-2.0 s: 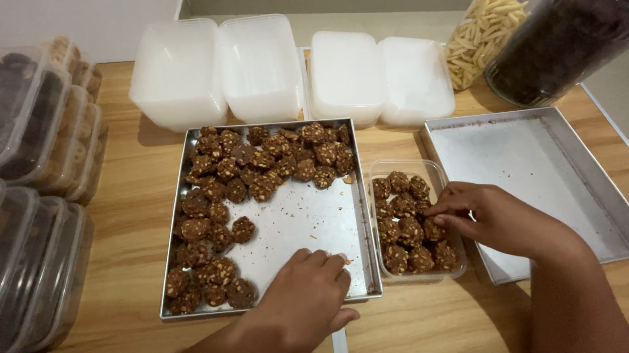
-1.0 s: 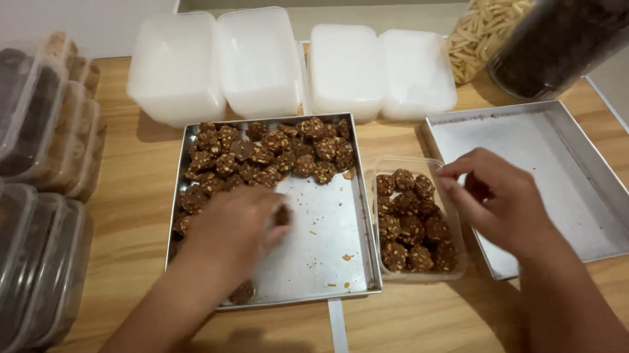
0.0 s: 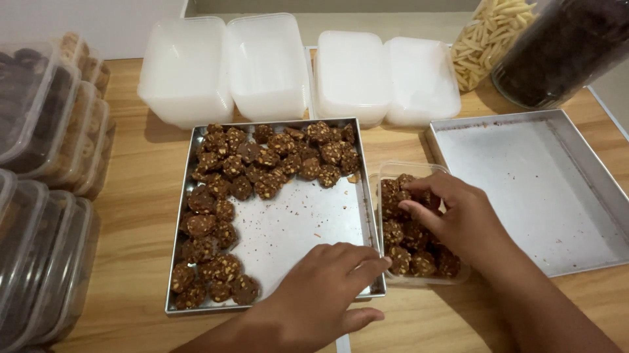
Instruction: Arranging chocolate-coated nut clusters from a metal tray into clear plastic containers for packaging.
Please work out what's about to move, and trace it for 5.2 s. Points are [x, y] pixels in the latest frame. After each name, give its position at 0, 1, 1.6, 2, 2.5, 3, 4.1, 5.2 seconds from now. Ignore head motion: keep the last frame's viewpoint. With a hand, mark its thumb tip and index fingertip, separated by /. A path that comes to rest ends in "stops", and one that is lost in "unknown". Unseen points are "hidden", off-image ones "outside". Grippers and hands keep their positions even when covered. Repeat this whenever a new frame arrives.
chocolate nut cluster: [201, 200] hidden hidden [351, 234] [425, 188] [417, 207] hidden hidden
chocolate nut cluster: [200, 225] [200, 225] [200, 225] [200, 225] [200, 225] hidden hidden [419, 207]
left hand: [379, 316]/[388, 263] [251, 213]/[237, 201] [176, 202]/[189, 207] [337, 243]/[342, 231] [341, 253]/[331, 225] [281, 237]/[266, 219] [205, 232]/[186, 222] [378, 298]/[383, 237]
right hand: [404, 208]/[406, 187] [406, 205]/[401, 194] [409, 205]/[404, 195] [390, 261]/[389, 228] [425, 198]/[425, 178] [425, 206]/[409, 197] [428, 196]/[418, 185] [425, 224]/[431, 194]

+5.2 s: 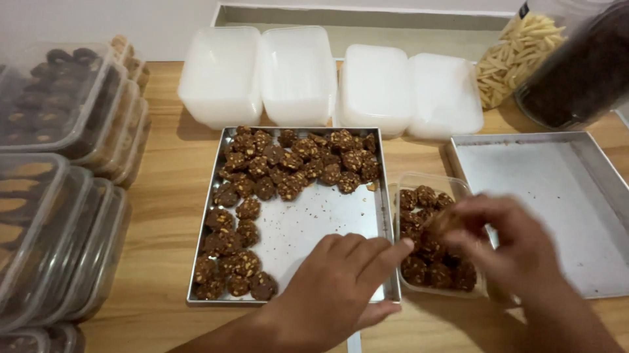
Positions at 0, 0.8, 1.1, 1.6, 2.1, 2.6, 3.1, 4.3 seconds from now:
chocolate nut cluster: [442, 223] [459, 226] [460, 228] [460, 224] [459, 224] [458, 224] hidden hidden
left hand: [398, 310]/[407, 250] [387, 347]/[403, 288] [388, 348]/[404, 288] [386, 347]/[403, 288] [386, 345]/[404, 288] [380, 326]/[397, 273] [241, 230]/[215, 224] [414, 313]/[407, 263]
right hand: [447, 241]/[455, 212] [467, 221]/[452, 217] [468, 218]/[455, 213] [465, 235]/[458, 219] [465, 227]/[467, 226] [468, 221]/[460, 219] [475, 206]/[470, 200] [414, 303]/[406, 279]

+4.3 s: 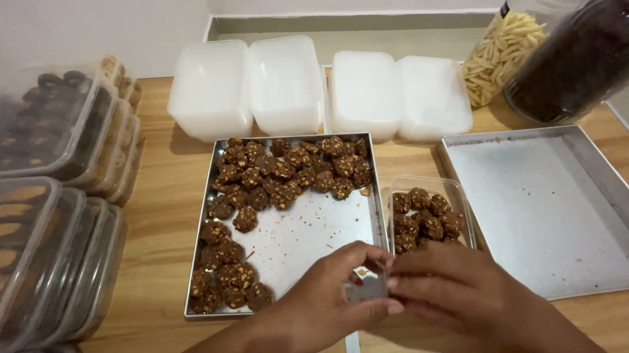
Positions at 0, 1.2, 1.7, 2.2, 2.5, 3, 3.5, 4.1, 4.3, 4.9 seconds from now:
chocolate nut cluster: [283, 197] [283, 197] [305, 209] [334, 225] [354, 236] [433, 187] [423, 197] stops
chocolate nut cluster: [245, 220] [245, 220] [245, 220] [245, 220] [245, 220] [245, 220] [245, 220] [245, 220] [245, 220] [260, 214]
left hand: [399, 314]/[394, 265] [389, 342]/[403, 281] [284, 212]/[277, 184] [275, 208]/[282, 192] [356, 246]/[358, 220] [376, 264]/[370, 209] [365, 261]/[357, 215] [225, 215]/[213, 208] [228, 224]/[203, 222] [272, 230]/[251, 219]
right hand: [400, 305]/[390, 280] [428, 218]/[401, 204] [425, 213]/[406, 196] [430, 208]/[416, 193] [405, 255]/[402, 226] [444, 203]/[445, 179] [435, 199]/[430, 185] [439, 194]/[435, 183] [443, 191]/[436, 179] [449, 188]/[442, 177]

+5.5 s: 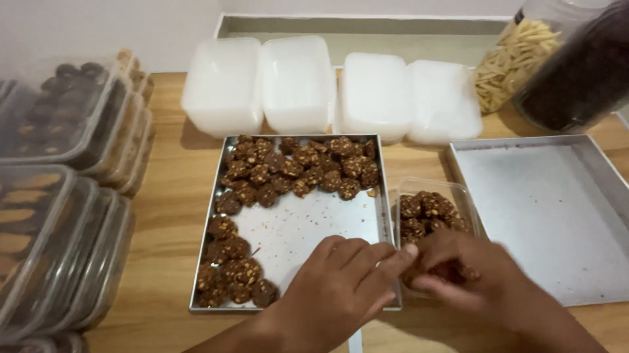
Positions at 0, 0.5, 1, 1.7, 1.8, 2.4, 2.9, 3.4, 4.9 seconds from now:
chocolate nut cluster: [414, 272] [458, 197] [455, 202] [453, 204] [453, 204] [453, 204] [453, 204] [453, 204] hidden
left hand: [395, 289]/[408, 250] [387, 342]/[407, 287] [386, 343]/[407, 286] [384, 342]/[408, 286] [385, 342]/[408, 286] [389, 342]/[409, 287] [382, 277]/[357, 300] [331, 245]/[330, 325] [304, 238]/[356, 260]
right hand: [418, 278]/[426, 267] [470, 195]/[460, 188] [462, 197]/[457, 191] [463, 233]/[461, 233] [464, 237]/[459, 235] [453, 233]/[437, 229] [477, 200]/[514, 219] [372, 318]/[341, 321] [399, 124]/[404, 118]

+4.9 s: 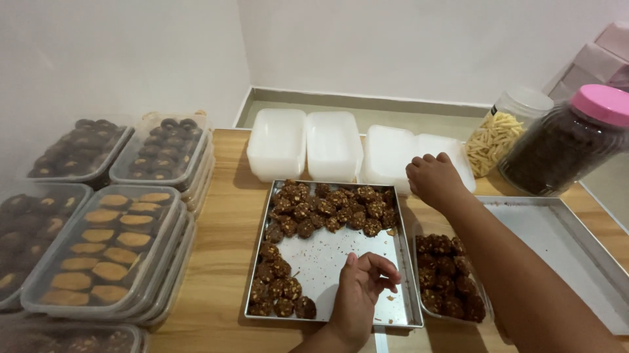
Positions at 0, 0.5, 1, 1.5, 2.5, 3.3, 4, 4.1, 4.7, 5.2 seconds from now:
clear plastic lid: [389, 152] [395, 153] [456, 211] [459, 266] stops
left hand: [351, 254]/[392, 273] [350, 255]/[392, 273] [441, 338]/[431, 317] [441, 337]/[432, 314] [439, 340]/[440, 304] [437, 256]/[434, 228] [467, 262]/[457, 226] [478, 266]/[468, 228] [505, 276]/[480, 231] [508, 281]/[480, 231]
right hand: [413, 179]/[417, 176] [417, 175]/[421, 168] [489, 256]/[494, 250] [498, 330]/[501, 323] [483, 319]/[478, 301] [484, 334]/[488, 300] [484, 326]/[485, 294] [483, 327]/[486, 295] [498, 331]/[503, 315] [496, 330]/[502, 319]

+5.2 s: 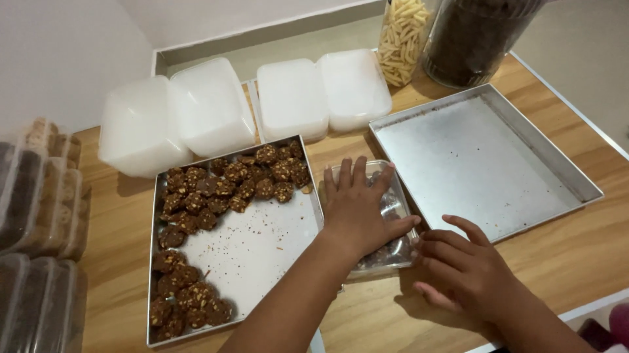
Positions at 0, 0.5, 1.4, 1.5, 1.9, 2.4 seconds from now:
left hand: [420, 219]/[391, 165] [419, 219]/[387, 165] [418, 221]/[387, 167] [418, 222]/[388, 166] [414, 216]/[388, 169] [339, 167]/[347, 174]
right hand: [412, 277]/[416, 264] [385, 294]/[375, 272] [414, 285]/[414, 258] [415, 285]/[414, 256] [402, 279]/[415, 255] [400, 266]/[415, 257]

